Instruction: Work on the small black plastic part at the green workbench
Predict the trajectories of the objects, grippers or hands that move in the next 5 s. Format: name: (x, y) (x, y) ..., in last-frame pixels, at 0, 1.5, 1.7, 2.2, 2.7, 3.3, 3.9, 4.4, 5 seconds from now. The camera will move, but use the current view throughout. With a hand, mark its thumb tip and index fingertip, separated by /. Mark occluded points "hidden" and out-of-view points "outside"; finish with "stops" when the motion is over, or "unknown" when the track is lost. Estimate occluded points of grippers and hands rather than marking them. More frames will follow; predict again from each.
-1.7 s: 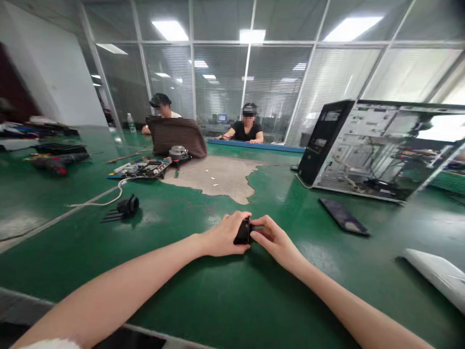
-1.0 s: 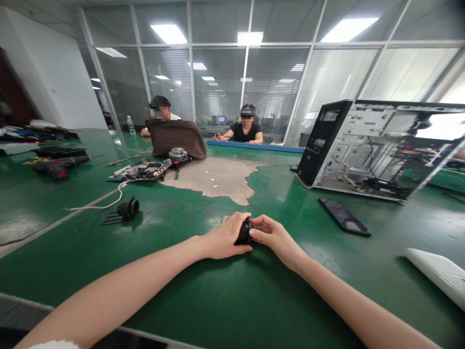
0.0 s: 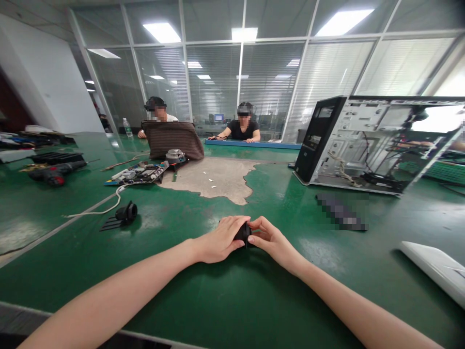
left hand: (244, 242)/(253, 220) (250, 252)/(253, 219) (250, 254)/(253, 219) (250, 254)/(252, 219) (248, 248)/(253, 220) (251, 259)/(252, 221) (250, 255)/(252, 221) stops

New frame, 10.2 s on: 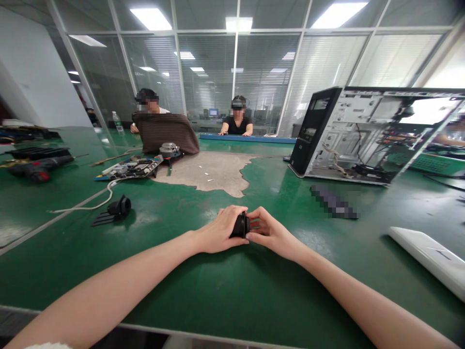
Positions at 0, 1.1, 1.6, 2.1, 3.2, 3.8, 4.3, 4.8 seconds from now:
right hand: (247, 235)/(248, 222) (249, 233)/(249, 222) (248, 231)/(248, 224) (249, 230)/(248, 221) stops

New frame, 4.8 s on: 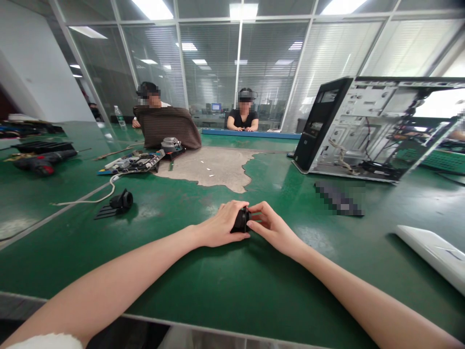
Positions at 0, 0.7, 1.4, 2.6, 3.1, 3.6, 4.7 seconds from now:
left hand: (249, 237)/(251, 206) (249, 237)/(251, 206) (248, 237)/(252, 206) (245, 222)/(252, 200) (246, 229)/(253, 210) (249, 240)/(253, 209) (248, 240)/(253, 209)

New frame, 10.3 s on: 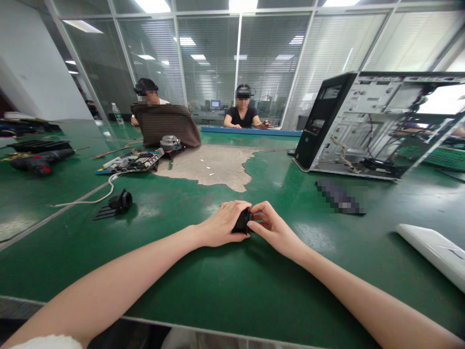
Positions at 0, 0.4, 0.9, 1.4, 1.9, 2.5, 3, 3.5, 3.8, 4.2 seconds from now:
right hand: (251, 223)/(252, 215) (251, 224)/(252, 218) (251, 224)/(252, 217) (251, 226)/(252, 218) (251, 225)/(254, 218) (251, 223)/(252, 216) (251, 226)/(252, 217) (251, 225)/(252, 217) (251, 234)/(253, 218) (251, 228)/(251, 216)

